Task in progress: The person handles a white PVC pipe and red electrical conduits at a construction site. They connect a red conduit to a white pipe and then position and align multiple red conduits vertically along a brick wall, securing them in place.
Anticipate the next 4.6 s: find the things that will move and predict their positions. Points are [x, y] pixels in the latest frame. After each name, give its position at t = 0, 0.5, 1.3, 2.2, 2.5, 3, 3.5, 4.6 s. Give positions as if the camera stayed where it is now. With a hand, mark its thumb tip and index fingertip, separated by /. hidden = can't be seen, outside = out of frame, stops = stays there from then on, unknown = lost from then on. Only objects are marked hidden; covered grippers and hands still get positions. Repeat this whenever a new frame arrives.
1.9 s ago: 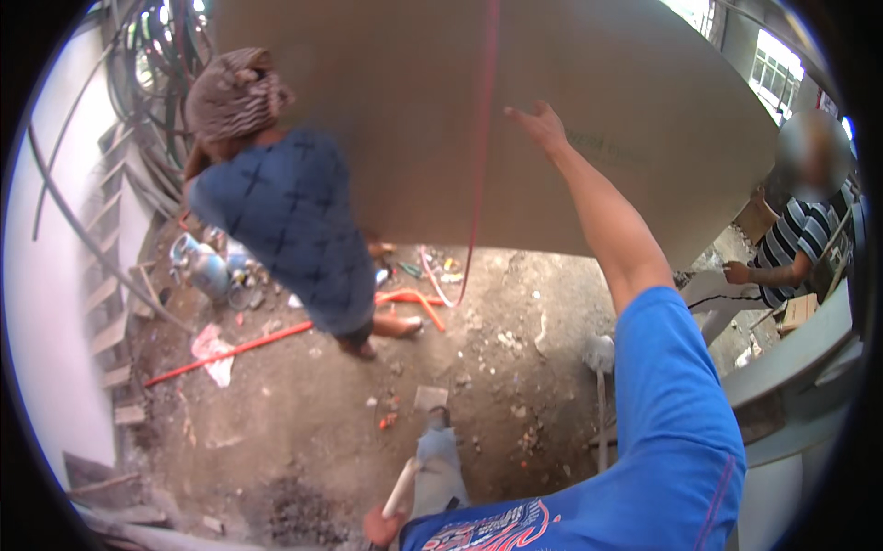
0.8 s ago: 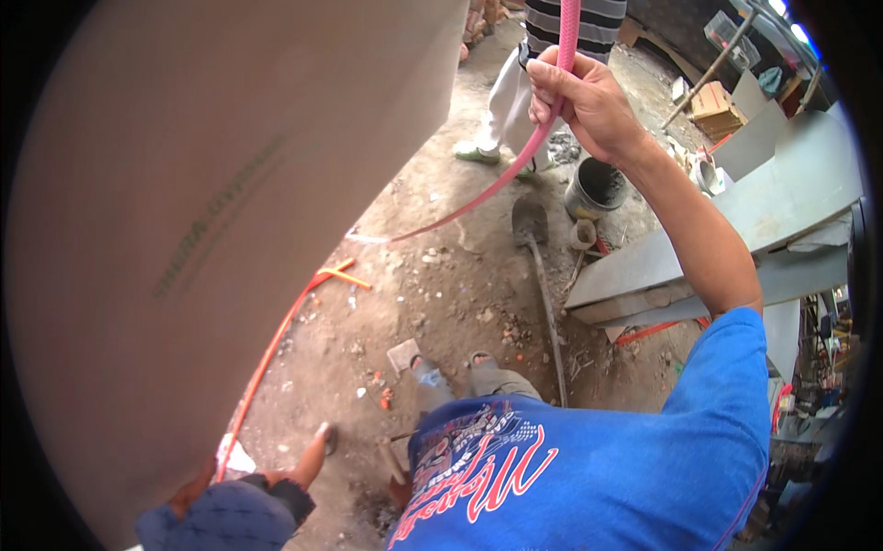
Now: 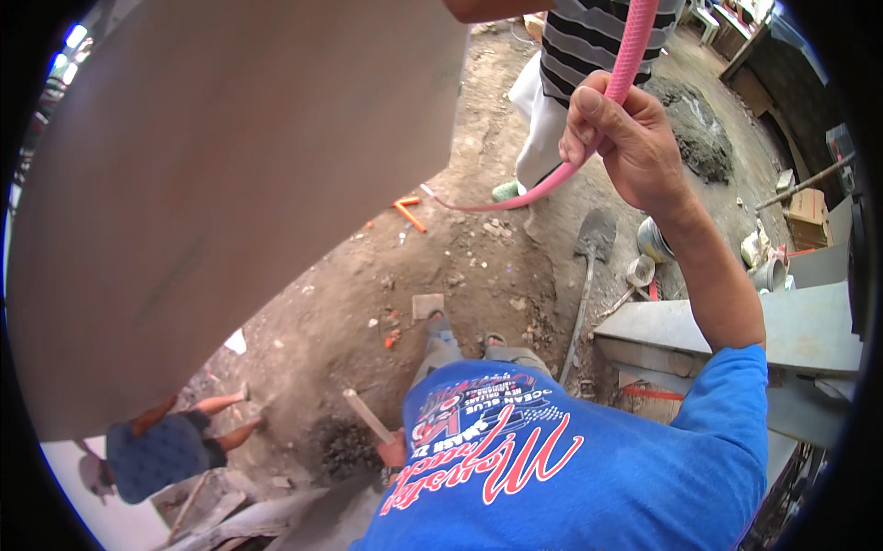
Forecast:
pink hose: [579, 157] [545, 149] [533, 129] [442, 65] stops
metal shovel: [586, 289] [586, 289] [586, 289] [586, 289] [586, 289] [576, 295] [576, 285] [649, 258]
short white PVC pipe: [368, 416] [381, 414] [381, 412] [336, 382] [317, 356] [343, 325] [372, 292] hidden
straight red conduit with flared end: hidden hidden hidden hidden [364, 404] [420, 364] [415, 344] hidden
left hand: [401, 429]/[401, 435] [405, 430]/[403, 433] [398, 425]/[396, 427] [375, 400]/[370, 406] [363, 382]/[359, 392] [419, 352]/[409, 358] [413, 332]/[404, 335] [408, 312]/[403, 319]
right hand: [593, 100]/[574, 114] [538, 78]/[532, 101] [512, 51]/[509, 73] [559, 379]/[563, 390] [557, 341]/[568, 345] [565, 325]/[571, 329] [563, 322]/[571, 323] [622, 242]/[622, 245]

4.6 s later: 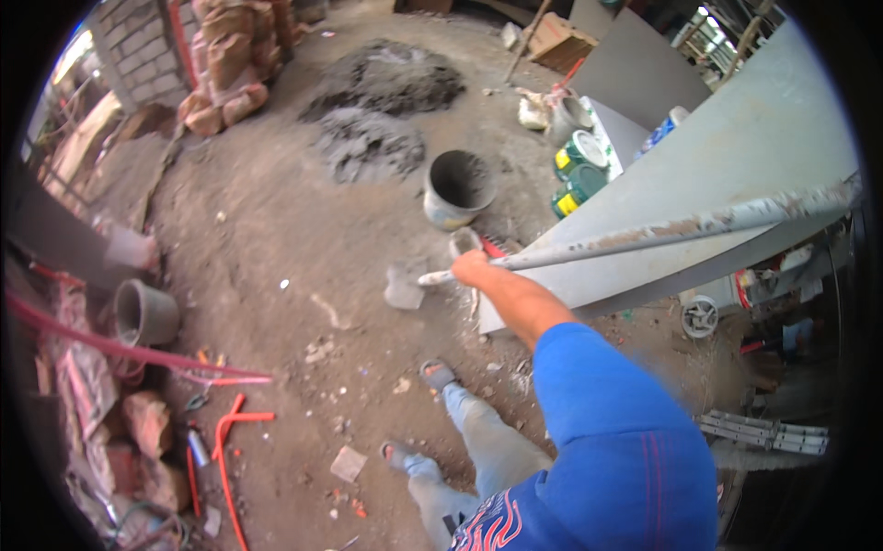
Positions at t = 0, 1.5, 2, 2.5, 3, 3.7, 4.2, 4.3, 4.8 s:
short white PVC pipe: hidden [405, 446] [303, 513] [258, 517] [302, 517] [300, 531] outside outside [411, 493]
left hand: [392, 540]/[394, 542] [377, 519]/[370, 520] unknown
right hand: [464, 274]/[464, 274] [402, 479]/[416, 493] outside outside outside outside outside outside outside

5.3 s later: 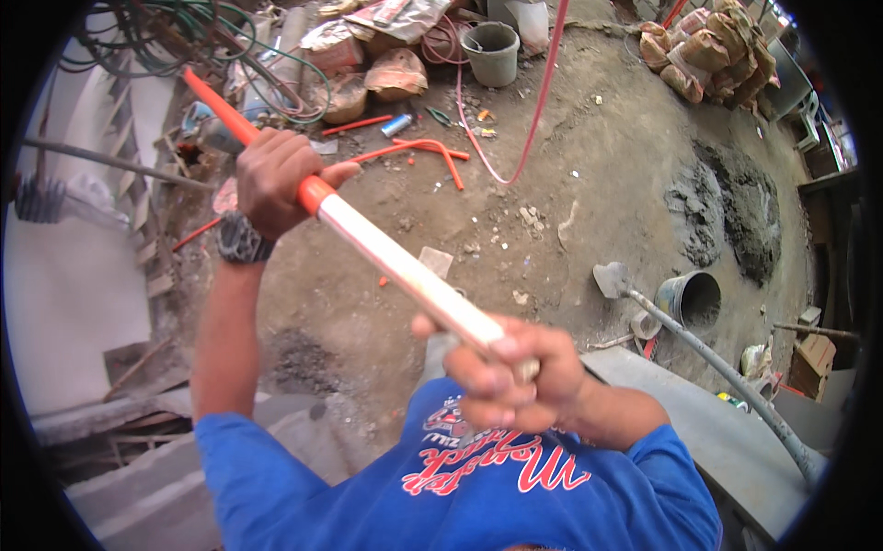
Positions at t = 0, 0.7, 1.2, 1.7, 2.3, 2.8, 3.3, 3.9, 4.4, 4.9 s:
short white PVC pipe: [414, 278] [576, 239] [589, 368] [595, 255] [536, 188] [461, 122] [461, 122] [461, 122] [461, 122] hidden
straight red conduit with flared end: [246, 131] [338, 316] [409, 389] [453, 238] [491, 200] [579, 165] [596, 31] outside outside outside
left hand: [347, 172]/[307, 179] [396, 253]/[384, 271] [444, 329]/[436, 341] [505, 227]/[491, 226] [532, 199]/[520, 204] [613, 148]/[602, 156] [635, 37]/[622, 39] outside outside outside
right hand: [495, 342]/[425, 327] [617, 289]/[622, 269] [600, 369]/[598, 378] [614, 235]/[610, 242] [561, 148]/[566, 153] [540, 95]/[537, 98] [687, 190]/[693, 214] [658, 110]/[645, 122] [655, 43]/[652, 49] outside

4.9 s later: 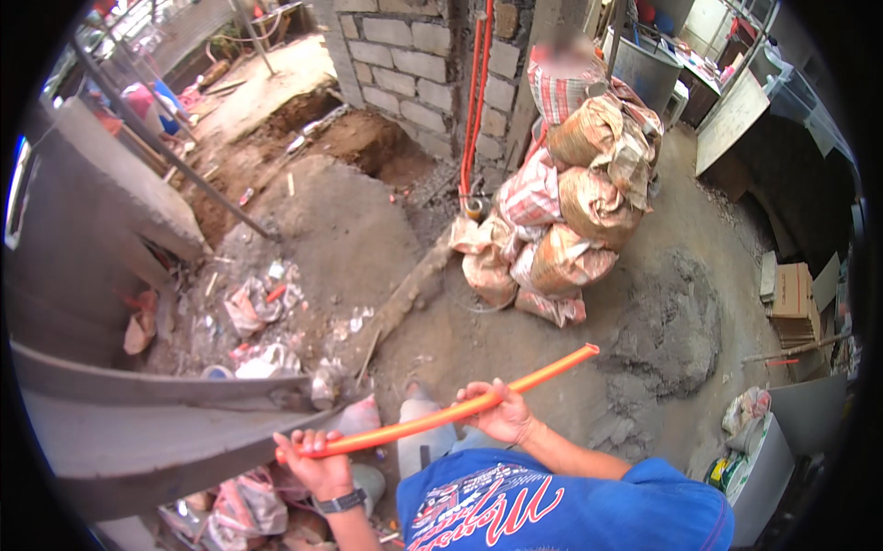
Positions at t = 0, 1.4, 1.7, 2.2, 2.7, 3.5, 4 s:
straight red conduit with flared end: [444, 416] [285, 126] [276, 155] [274, 134] [271, 147] [270, 127] [285, 130]
left hand: [273, 438]/[295, 441] [296, 130]/[289, 133] [296, 149]/[291, 151] [278, 138]/[274, 140] [284, 145]/[285, 144] [296, 126]/[291, 128] [304, 124]/[301, 127]
right hand: [503, 379]/[473, 387] [485, 66]/[493, 71] [489, 29]/[499, 21] [501, 28]/[508, 19] [504, 26]/[506, 26] [431, 119]/[445, 118] [488, 33]/[498, 25]

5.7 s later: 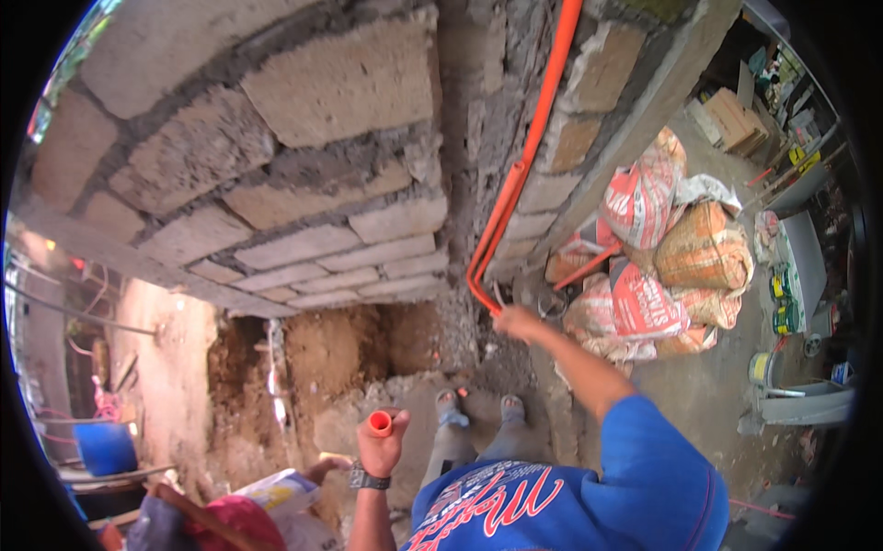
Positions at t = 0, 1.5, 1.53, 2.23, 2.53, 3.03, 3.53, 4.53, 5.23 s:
straight red conduit with flared end: [379, 426] [586, 369] [588, 372] [651, 396] [648, 377] [644, 80] [576, 25] outside outside
left hand: [402, 416]/[400, 420] [338, 98]/[352, 100] [353, 63]/[362, 70] outside outside outside outside outside unknown
right hand: [494, 329]/[502, 330] [612, 358]/[600, 362] [611, 362]/[600, 366] [609, 400]/[613, 399] [613, 394]/[619, 389] [631, 66]/[632, 65] [552, 24]/[561, 17] [532, 34]/[536, 41] [520, 28]/[536, 45]

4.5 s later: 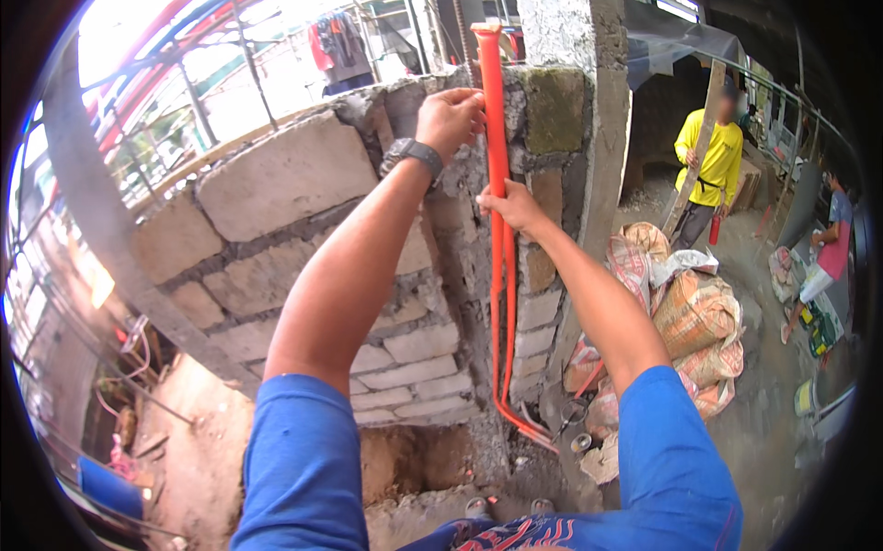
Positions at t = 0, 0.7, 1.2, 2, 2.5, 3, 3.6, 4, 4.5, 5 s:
straight red conduit with flared end: [497, 165] [497, 162] [492, 170] [487, 172] [490, 173] [481, 174] [487, 188] [490, 193] [491, 188] [485, 183]
thin metal tie wire: [476, 107] [469, 91] [450, 85] [430, 80] [425, 105] [427, 108] hidden hidden hidden hidden
left hand: [479, 98]/[484, 99] [474, 73]/[469, 83] [440, 61]/[432, 62] [399, 80]/[406, 78] [391, 86]/[385, 88] [398, 78]/[394, 83] [405, 59]/[403, 60] [407, 61]/[404, 58] [416, 67]/[411, 65] [425, 69]/[420, 69]
right hand: [480, 199]/[485, 203] [473, 197]/[486, 205] [470, 195]/[484, 202] [468, 199]/[482, 206] [470, 202]/[484, 208] [462, 204]/[477, 212] stops

